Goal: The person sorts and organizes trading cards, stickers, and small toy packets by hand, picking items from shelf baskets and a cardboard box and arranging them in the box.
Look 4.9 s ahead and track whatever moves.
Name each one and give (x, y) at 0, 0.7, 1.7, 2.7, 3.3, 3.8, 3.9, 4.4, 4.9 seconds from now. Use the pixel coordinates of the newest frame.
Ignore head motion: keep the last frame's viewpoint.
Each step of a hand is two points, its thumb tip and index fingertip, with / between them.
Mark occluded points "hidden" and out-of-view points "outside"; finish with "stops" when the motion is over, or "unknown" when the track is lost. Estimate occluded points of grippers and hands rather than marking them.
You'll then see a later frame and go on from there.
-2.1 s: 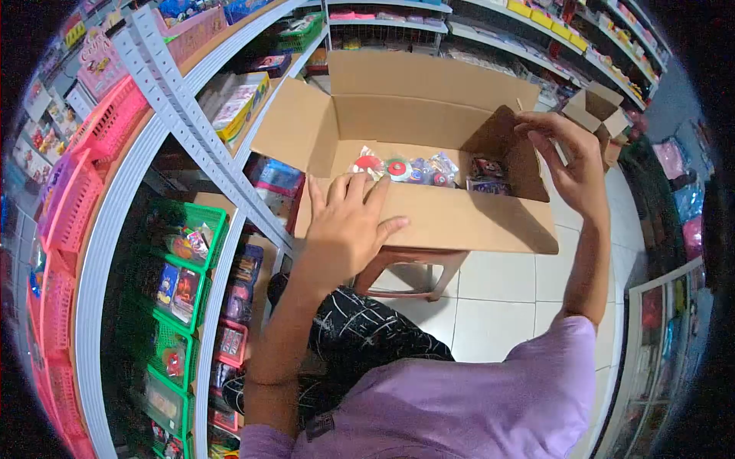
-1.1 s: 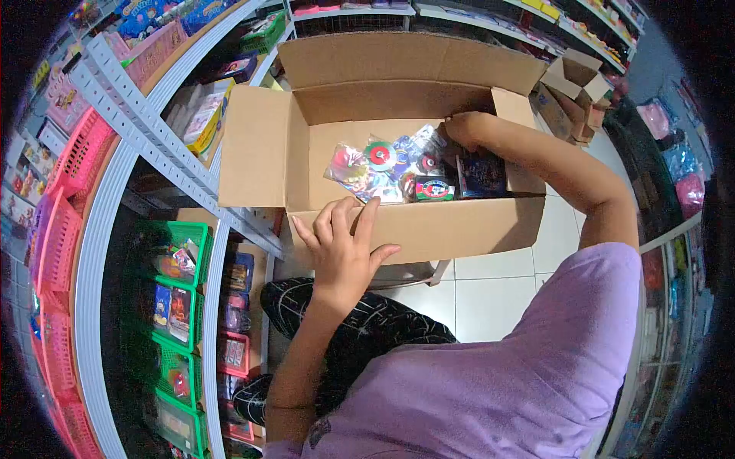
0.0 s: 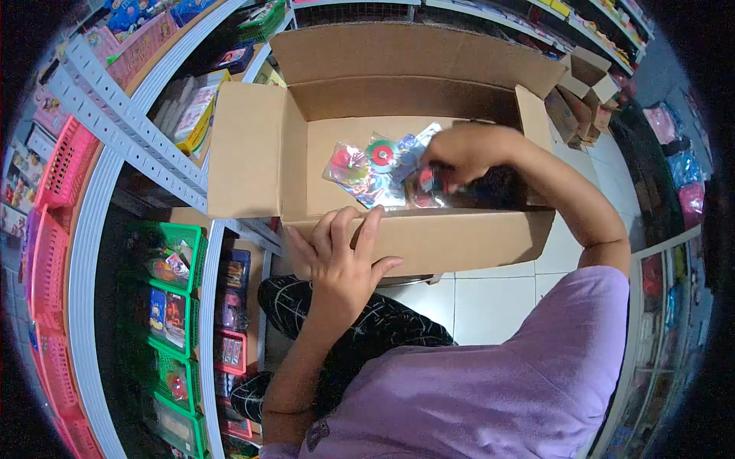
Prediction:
open cardboard box: (396, 153) (403, 147) (396, 147) (399, 146) (399, 146) (397, 144) (397, 148) (320, 228) (320, 228)
stack of black and red sticker packets: (436, 181) (452, 167) (442, 176) (445, 168) (451, 184) (435, 130) (426, 99) (159, 363) outside
left hand: (397, 264)/(376, 211) (397, 262)/(376, 211) (396, 256)/(376, 204) (397, 253)/(377, 202) (398, 253)/(377, 202) (399, 236)/(375, 182) (397, 228)/(371, 175) (193, 344)/(203, 304) (181, 445)/(181, 427)
right hand: (458, 189)/(438, 169) (478, 185)/(449, 154) (448, 195)/(440, 151) (456, 177)/(429, 163) (464, 200)/(434, 172) (439, 143)/(438, 127) (417, 100)/(416, 89) (162, 331)/(157, 287) outside/(161, 444)

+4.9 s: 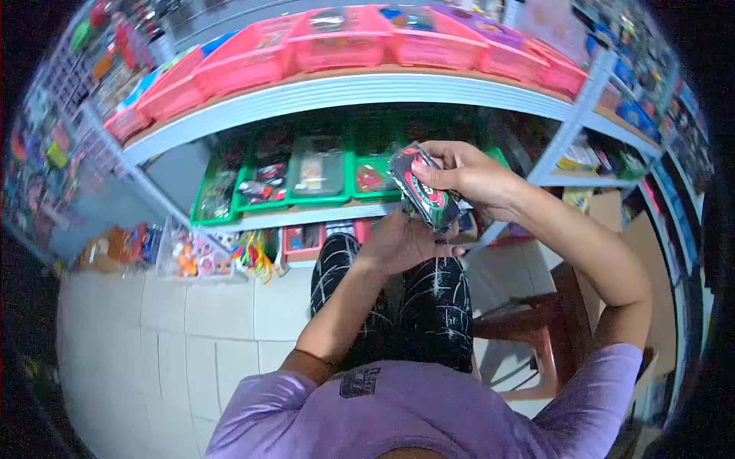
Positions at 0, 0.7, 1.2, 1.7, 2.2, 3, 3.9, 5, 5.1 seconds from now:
stack of black and red sticker packets: (427, 188) (310, 210) (271, 207) (276, 219) (237, 238) (239, 239) (241, 238) (224, 241) (225, 240)
left hand: (411, 188)/(449, 195) (294, 217)/(320, 198) (283, 216)/(282, 206) (289, 229)/(286, 218) (244, 245)/(243, 240) (245, 247)/(243, 242) (247, 244)/(245, 239) (234, 239)/(234, 237) (235, 238)/(236, 236)
right hand: (410, 170)/(402, 164) (298, 192)/(299, 176) (297, 196)/(295, 175) (282, 206)/(277, 196) (252, 183)/(257, 161) (265, 170)/(258, 160) (265, 199)/(264, 184) (264, 160)/(267, 147) (266, 172)/(266, 161)

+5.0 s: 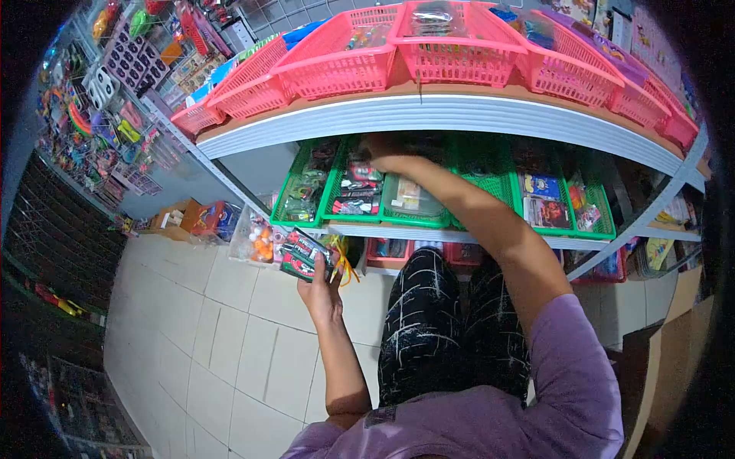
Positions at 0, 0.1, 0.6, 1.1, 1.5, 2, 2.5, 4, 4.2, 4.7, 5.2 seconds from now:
stack of black and red sticker packets: (305, 255) (307, 254) (322, 246) (321, 255) (318, 256) (320, 255) (328, 241) (351, 198) stops
left hand: (317, 255)/(317, 251) (318, 254)/(320, 250) (336, 246)/(331, 241) (316, 258)/(331, 243) (321, 259)/(323, 251) (326, 254)/(325, 248) (317, 257)/(331, 246) (331, 251)/(327, 243) (330, 251)/(328, 243) (479, 235)/(482, 226) unknown
right hand: (357, 165)/(361, 151) (359, 178)/(359, 166) (324, 222)/(332, 205) (331, 195)/(336, 190) (353, 163)/(356, 142) (314, 213)/(322, 203) (328, 220)/(338, 212) (352, 195)/(347, 179) (357, 205)/(350, 190) (549, 249)/(551, 227) unknown

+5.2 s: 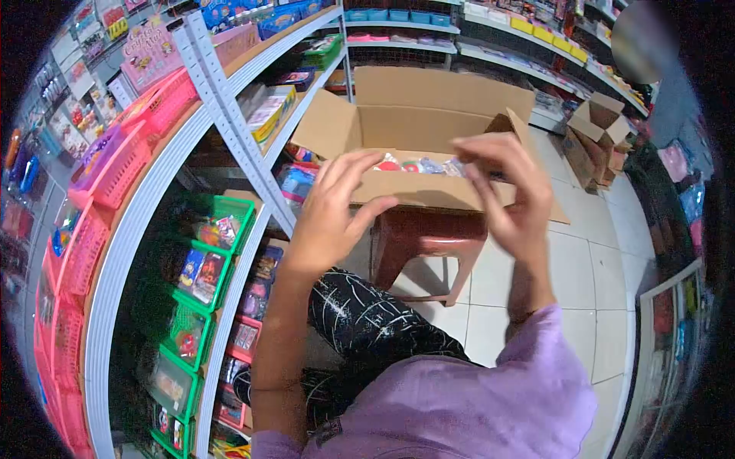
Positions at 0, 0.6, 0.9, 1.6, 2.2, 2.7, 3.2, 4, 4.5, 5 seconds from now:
open cardboard box: (423, 149) (441, 153) (436, 160) (433, 157) (441, 155) stops
bunch of clear bags with round toys: (402, 165) (402, 165) (402, 165) (419, 169) (421, 172) (432, 128) (405, 176) (436, 182) (440, 172) (435, 155)
left hand: (385, 200)/(376, 157) (427, 233)/(415, 187) (425, 244)/(412, 203) (425, 239)/(413, 198) (426, 237)/(416, 198) (426, 235)/(415, 197) (429, 237)/(413, 198) (432, 234)/(415, 196) stops
right hand: (471, 167)/(462, 146) (466, 122)/(460, 111) (451, 174)/(440, 154) (445, 188)/(416, 167) (438, 203)/(411, 188) (431, 152)/(419, 136) (410, 190)/(386, 174) (449, 198)/(420, 187) (452, 190)/(433, 178) (441, 172)/(422, 150)

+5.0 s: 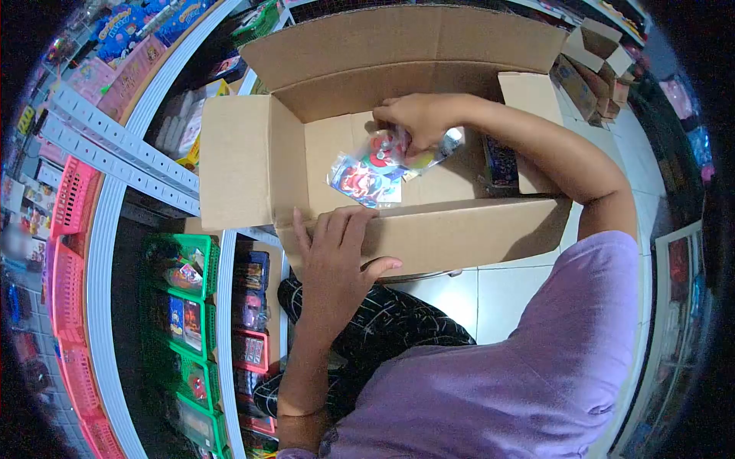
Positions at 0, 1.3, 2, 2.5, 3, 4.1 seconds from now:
open cardboard box: (396, 143) (384, 155) (280, 350) stops
bunch of clear bags with round toys: (396, 143) (399, 102) (198, 334) (214, 388) (202, 407) (205, 431)
left hand: (401, 265)/(370, 215) (397, 260)/(368, 206) (199, 376)/(191, 296) (192, 407)/(196, 369) (191, 424)/(183, 399) (205, 443)/(189, 435)
right hand: (412, 155)/(382, 127) (408, 119)/(377, 74) (217, 374)/(165, 343) (218, 404)/(193, 378) (185, 396)/(182, 391) (165, 362)/(159, 356)

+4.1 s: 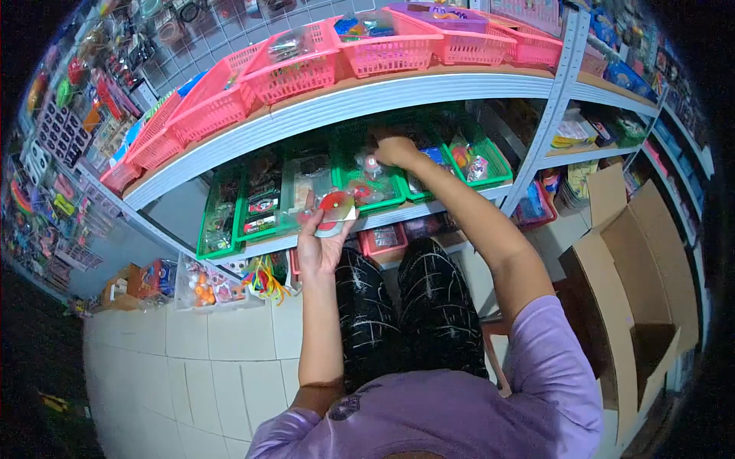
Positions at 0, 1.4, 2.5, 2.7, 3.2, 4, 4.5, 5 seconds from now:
open cardboard box: (632, 293) (632, 293) (632, 293) (632, 293) (632, 293) (632, 293) (632, 293) (633, 268)
bunch of clear bags with round toys: (333, 210) (340, 206) (343, 199) (350, 191) (338, 180) (370, 181) stops
left hand: (321, 212)/(313, 190) (315, 196)/(331, 182) (341, 192)/(334, 185) (350, 181)/(345, 176) (329, 165)/(326, 159) (464, 154)/(459, 133) (613, 266)/(633, 232) (600, 292)/(612, 266)
right hand: (375, 153)/(373, 145) (354, 164)/(365, 153) (356, 152)/(371, 150) (356, 178)/(353, 159) (379, 151)/(391, 150) (516, 206)/(519, 183) (673, 332)/(682, 318) (633, 354)/(637, 341)

